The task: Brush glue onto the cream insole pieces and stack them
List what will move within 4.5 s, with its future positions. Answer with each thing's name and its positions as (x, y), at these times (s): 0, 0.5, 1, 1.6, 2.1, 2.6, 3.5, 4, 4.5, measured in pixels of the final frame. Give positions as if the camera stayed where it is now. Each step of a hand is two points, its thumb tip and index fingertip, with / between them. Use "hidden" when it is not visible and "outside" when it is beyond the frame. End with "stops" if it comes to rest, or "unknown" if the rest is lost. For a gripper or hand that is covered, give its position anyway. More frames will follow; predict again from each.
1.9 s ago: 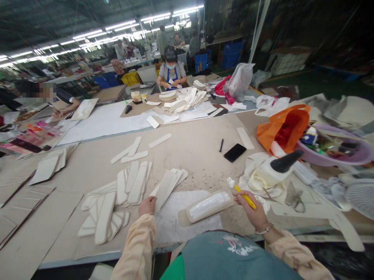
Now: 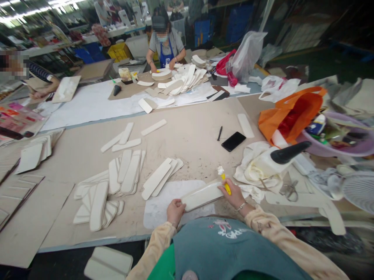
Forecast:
yellow glue brush: (226, 183) (225, 180) (232, 181) (236, 183) (242, 187) (256, 194) (256, 194) (254, 191) (245, 187)
cream insole piece: (202, 196) (201, 197) (203, 195) (210, 197) (215, 200) (217, 206) (213, 204) (211, 203) (200, 204)
left hand: (184, 204)/(182, 202) (184, 204)/(182, 204) (185, 203)/(182, 204) (196, 185)/(191, 184) (173, 174)/(173, 169) (176, 188)/(173, 176) (180, 193)/(177, 183) (178, 194)/(175, 183) (171, 198)/(167, 185)
right hand: (221, 186)/(223, 186) (220, 185)/(221, 184) (227, 188)/(229, 186) (227, 196)/(236, 189) (233, 195)/(241, 190) (246, 200)/(254, 197) (244, 199)/(253, 195) (242, 196)/(250, 193) (233, 194)/(243, 189)

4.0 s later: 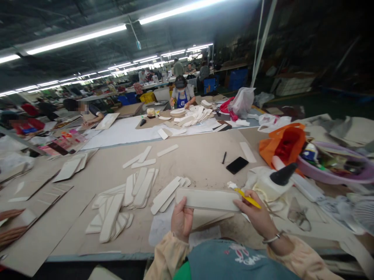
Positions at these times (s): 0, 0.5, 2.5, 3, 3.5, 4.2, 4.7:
yellow glue brush: (245, 197) (237, 192) hidden hidden (212, 204) (205, 215) (218, 210)
cream insole piece: (209, 200) (200, 200) outside outside (113, 267) stops
left hand: (185, 197)/(183, 189) (178, 201)/(176, 191) outside unknown
right hand: (236, 200)/(244, 199) (228, 197)/(237, 195) unknown

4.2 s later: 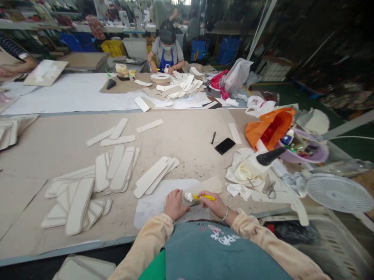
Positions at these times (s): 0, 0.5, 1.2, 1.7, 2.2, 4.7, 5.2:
yellow glue brush: (200, 198) (211, 191) (213, 192) (209, 196) (228, 185) hidden hidden
right hand: (201, 198)/(198, 199) (211, 190)/(207, 191) (214, 192)/(210, 192) (209, 196)/(206, 198) (229, 184)/(225, 185) (263, 135)/(276, 114) (277, 118)/(288, 102)

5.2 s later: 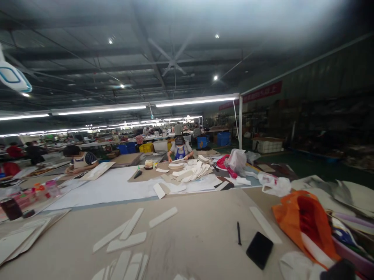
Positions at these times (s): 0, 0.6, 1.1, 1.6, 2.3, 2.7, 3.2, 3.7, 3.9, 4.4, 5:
right hand: (295, 219)/(292, 200) outside outside outside outside outside outside outside outside outside outside

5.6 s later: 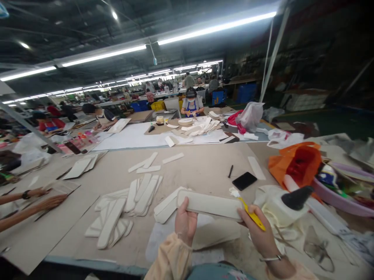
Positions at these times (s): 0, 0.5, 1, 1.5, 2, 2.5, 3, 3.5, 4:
yellow glue brush: (249, 212) (245, 207) (240, 208) (227, 204) (218, 201) (227, 204) (237, 220) (284, 226) (279, 218)
cream insole piece: (210, 205) (205, 206) (205, 209) (198, 209) (187, 201) (176, 173) (180, 172) stops
left hand: (188, 197)/(188, 192) (185, 198)/(186, 192) (198, 206)/(195, 199) (192, 202)/(190, 196) (179, 194)/(177, 191) (171, 168)/(173, 169) (188, 222)/(186, 213) (200, 245)/(200, 227) (198, 247)/(196, 227)
right hand: (240, 213)/(249, 215) (237, 210)/(247, 213) (233, 211)/(242, 215) (219, 209)/(228, 209) (211, 205)/(219, 205) (222, 210)/(228, 212) (236, 222)/(234, 221) (281, 224)/(278, 221) (276, 216)/(273, 216)

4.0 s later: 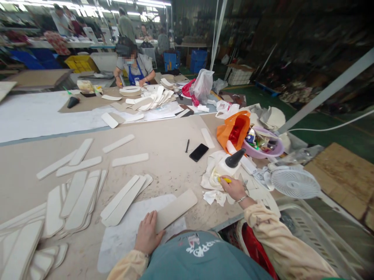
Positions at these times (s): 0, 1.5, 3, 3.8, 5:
yellow glue brush: (224, 180) (213, 191) (196, 195) (167, 220) (199, 193)
right hand: (222, 179)/(220, 179) (211, 193)/(209, 190) (195, 194)/(195, 194) (167, 219)/(164, 220) (198, 192)/(197, 191)

